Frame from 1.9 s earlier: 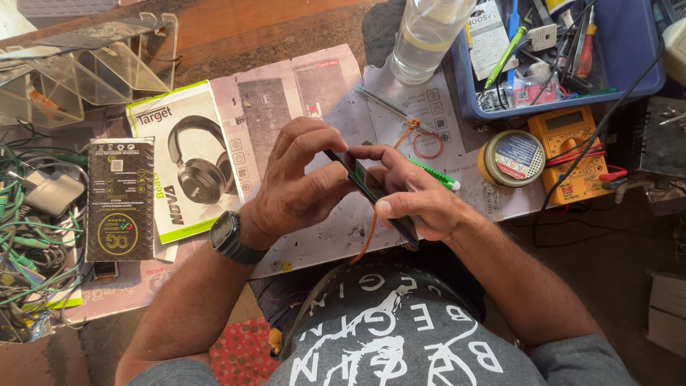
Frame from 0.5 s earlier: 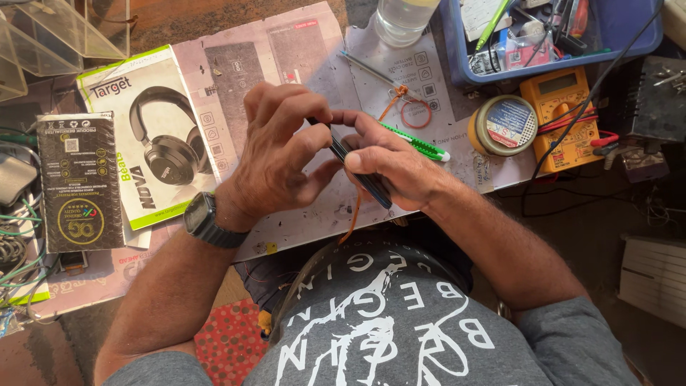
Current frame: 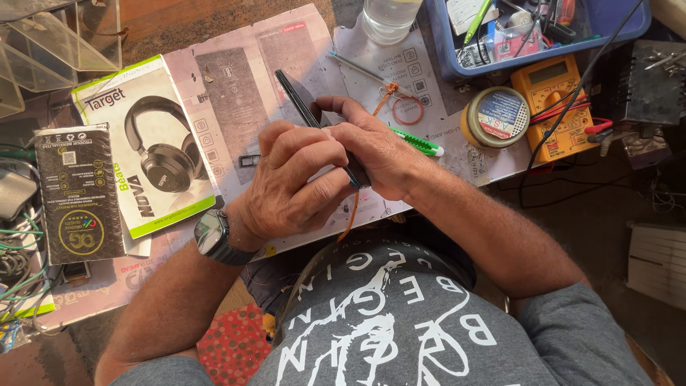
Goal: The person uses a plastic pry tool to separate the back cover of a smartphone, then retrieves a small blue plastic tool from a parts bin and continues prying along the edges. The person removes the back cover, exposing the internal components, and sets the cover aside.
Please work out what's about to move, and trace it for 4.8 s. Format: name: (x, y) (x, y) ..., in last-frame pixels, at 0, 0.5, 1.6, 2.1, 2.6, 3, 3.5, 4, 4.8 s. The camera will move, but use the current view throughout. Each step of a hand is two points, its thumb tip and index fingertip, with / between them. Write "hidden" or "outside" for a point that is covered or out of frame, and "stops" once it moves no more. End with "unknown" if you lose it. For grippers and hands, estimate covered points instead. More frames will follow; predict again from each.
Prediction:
black smartphone: (319, 129) (319, 129) (318, 123) (326, 168) (334, 180) (329, 169) (325, 162) (326, 160) (331, 174)
left hand: (350, 188)/(344, 180) (350, 192)/(343, 188) (363, 209)/(336, 187) (307, 188)/(263, 124) (308, 178)/(269, 145) (286, 156)/(275, 146) (297, 158)/(252, 138) (286, 155)/(267, 142) (289, 151)/(267, 147)
right hand: (330, 131)/(316, 106) (323, 127)/(317, 107) (325, 122)/(312, 107) (345, 211)/(307, 111) (355, 191)/(298, 140) (343, 182)/(302, 133) (342, 182)/(305, 135) (340, 181)/(300, 134) (340, 185)/(300, 141)

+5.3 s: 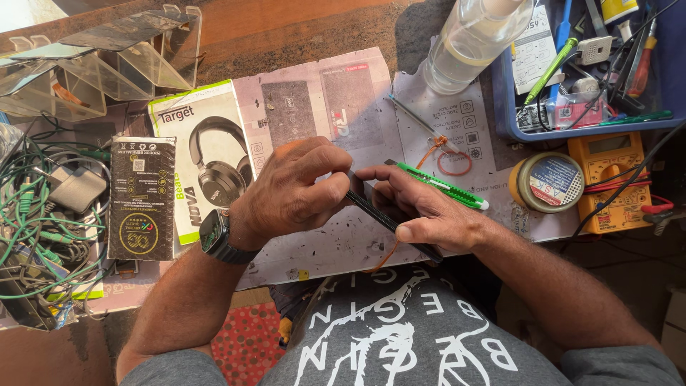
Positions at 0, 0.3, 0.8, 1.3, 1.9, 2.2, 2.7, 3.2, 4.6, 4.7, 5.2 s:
black smartphone: (390, 218) (385, 207) (382, 197) (374, 197) (371, 194) (375, 192) (379, 197) (378, 199) (381, 202) (375, 190) (357, 183)
left hand: (356, 190)/(338, 189) (361, 200)/(346, 168) (369, 201)/(363, 128) (360, 206)/(363, 125) (360, 203)/(364, 122) (362, 201)/(366, 120) (377, 207)/(365, 121) (370, 206)/(365, 120) (376, 213)/(364, 117) (373, 213)/(358, 110) (350, 197)/(344, 104)
right hand: (399, 231)/(358, 176) (401, 231)/(362, 165) (394, 231)/(374, 145) (380, 237)/(374, 145) (377, 230)/(366, 145) (382, 228)/(369, 140) (383, 220)/(370, 141) (383, 224)/(370, 142) (384, 240)/(373, 141) (376, 231)/(373, 142) (563, 157)/(576, 129)

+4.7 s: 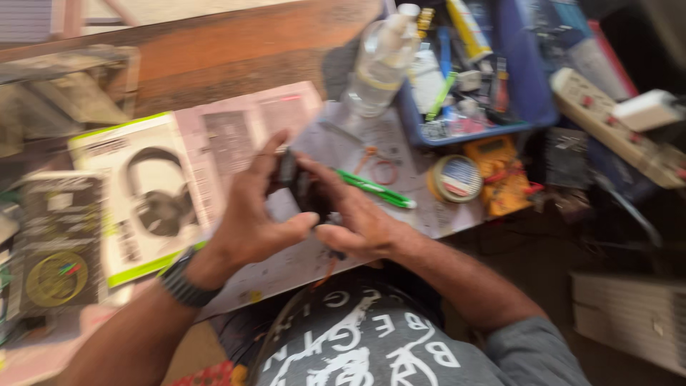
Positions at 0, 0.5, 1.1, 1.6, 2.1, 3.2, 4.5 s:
black smartphone: (308, 196) (292, 194) (288, 178) (273, 185) (255, 221) (251, 224) (238, 213)
lime green screwdriver: (441, 95) (441, 95) (441, 95) (487, 71) hidden (476, 80) (476, 80)
white Noosy card packet: (427, 81) (427, 81) (427, 81) (427, 81) (425, 74) (458, 20) (458, 20)
left hand: (309, 218)/(285, 130) (287, 207)/(272, 128) (280, 184)/(274, 122) (256, 183)/(256, 140) (235, 178)/(244, 172) (237, 182)/(241, 183) (217, 180)/(233, 175)
right hand: (312, 229)/(301, 157) (438, 150)/(441, 129) (468, 106)/(455, 91) (513, 87)/(498, 88) (432, 90)/(439, 21) (488, 49)/(498, 50) (485, 86)/(494, 81)

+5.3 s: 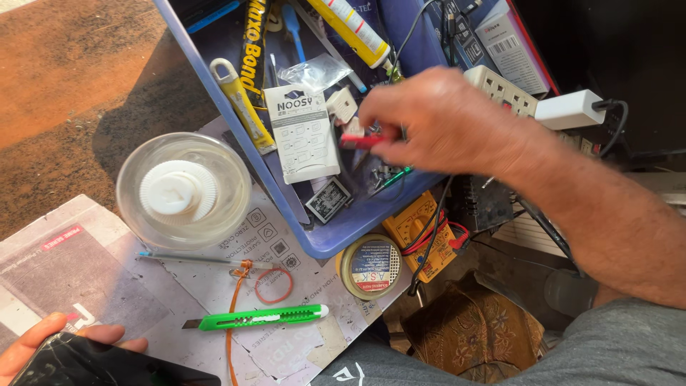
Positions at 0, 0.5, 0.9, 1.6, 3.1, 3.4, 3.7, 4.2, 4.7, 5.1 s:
black smartphone: (107, 368) (107, 363) (95, 332) outside outside outside outside (117, 385) (112, 380) (107, 365)
lime green screwdriver: (362, 139) (362, 139) (370, 163) (390, 221) (404, 184) stops
white Noosy card packet: (302, 132) (302, 132) (302, 132) (302, 132) (302, 132) (352, 166) (375, 156) (352, 179) stops
yellow and white glue tube: (352, 28) (352, 28) (327, 82) (392, 41) (392, 41) (392, 41) (392, 41) (392, 41) (392, 41) (417, 5)
yellow and black Maxo Bond tube: (252, 45) (252, 45) (252, 45) (252, 45) (252, 45) (252, 45) (252, 45) (261, 85) (317, 119) (318, 166)
small red box: (367, 139) (375, 178) stops
glossy dark blue card: (367, 15) (367, 15) (367, 15) (367, 15) (367, 15) (367, 15) (367, 15) (367, 15) (367, 15) (352, 10)
small clear plastic bag: (314, 73) (314, 73) (314, 73) (314, 73) (314, 73) (353, 185) (400, 142) (417, 178) stops
left hand: (50, 347)/(76, 323) (69, 354)/(82, 326) (61, 331)/(78, 294) outside/(65, 350) outside/(66, 342) outside/(60, 340) outside/(71, 331) outside/(73, 320) (47, 376)/(77, 318) (67, 337)/(82, 309)
right hand: (367, 147)/(373, 131) (368, 95)/(365, 40) (351, 139)/(347, 82) (412, 233)/(417, 222) (322, 188)/(270, 115) (353, 165)/(314, 131) (416, 139)/(394, 134) (287, 70)/(238, 65) (357, 146)/(324, 142) (345, 100)/(366, 13)

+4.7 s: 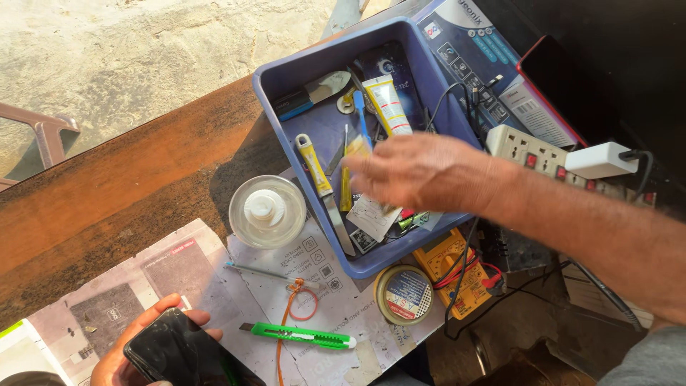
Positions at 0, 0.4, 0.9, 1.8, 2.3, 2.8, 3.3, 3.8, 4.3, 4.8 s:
black smartphone: (189, 354) (184, 349) (181, 342) (210, 346) (214, 354) (212, 350) (216, 349) (215, 354) (215, 354) (222, 358)
small blue plastic pry pick: hidden hidden hidden hidden hidden hidden hidden hidden (417, 129) (392, 238)
yellow and white glue tube: (388, 107) (418, 85) (387, 119) (324, 187) stops
yellow and black Maxo Bond tube: (356, 161) (354, 210) stops
glossy dark blue card: (394, 81) (386, 87) (382, 90) (341, 131) (336, 135) (462, 172) (443, 125) (391, 123) (363, 153) (363, 153)
left hand: (152, 336)/(175, 301) (164, 319)/(176, 302) (167, 309)/(174, 297) (181, 354)/(182, 285) (186, 362)/(185, 292) (187, 355)/(184, 290) (190, 353)/(188, 289) (190, 358)/(185, 292) (189, 360)/(186, 295) (195, 366)/(189, 298)
right hand: (385, 181)/(359, 177) (380, 148)/(397, 88) (402, 117)/(399, 81) (408, 125)/(404, 114) (348, 147)/(355, 112) (434, 129)/(435, 106) (450, 129)/(457, 108) (424, 116)/(427, 94) (413, 91)/(407, 79) (412, 108)/(400, 103)

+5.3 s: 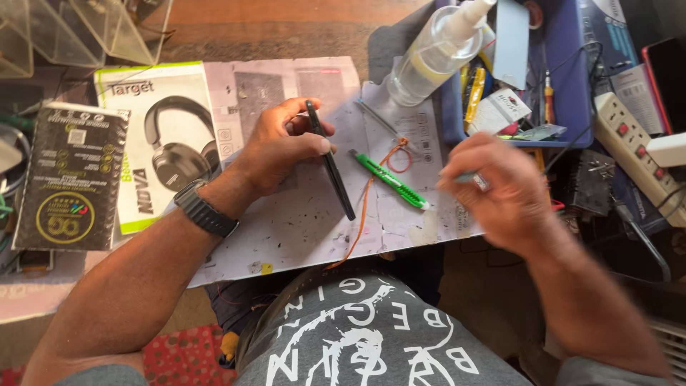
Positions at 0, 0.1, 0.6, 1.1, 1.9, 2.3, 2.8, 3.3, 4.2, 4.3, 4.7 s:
black smartphone: (330, 159) (334, 165) (340, 167) (343, 167) (348, 164) (349, 162) stops
small blue plastic pry pick: (474, 180) (414, 189) (359, 142) (364, 137) (365, 143) (367, 140) (362, 140) (361, 138) (365, 138) (365, 131) (367, 139)
left hand: (324, 145)/(323, 105) (328, 151)/(326, 108) (346, 165)/(326, 101) (348, 168)/(325, 100) (360, 170)/(330, 95) (365, 165)/(330, 94) (368, 162)/(326, 93) (374, 160)/(324, 94) (368, 164)/(323, 94) stops
right hand: (440, 186)/(449, 172) (399, 204)/(400, 183) (363, 150)/(362, 129) (367, 142)/(369, 124) (364, 148)/(370, 131) (367, 144)/(373, 128) (360, 142)/(368, 129) (362, 138)/(373, 128) (368, 139)/(378, 125) (366, 133)/(378, 121) (369, 141)/(378, 129)

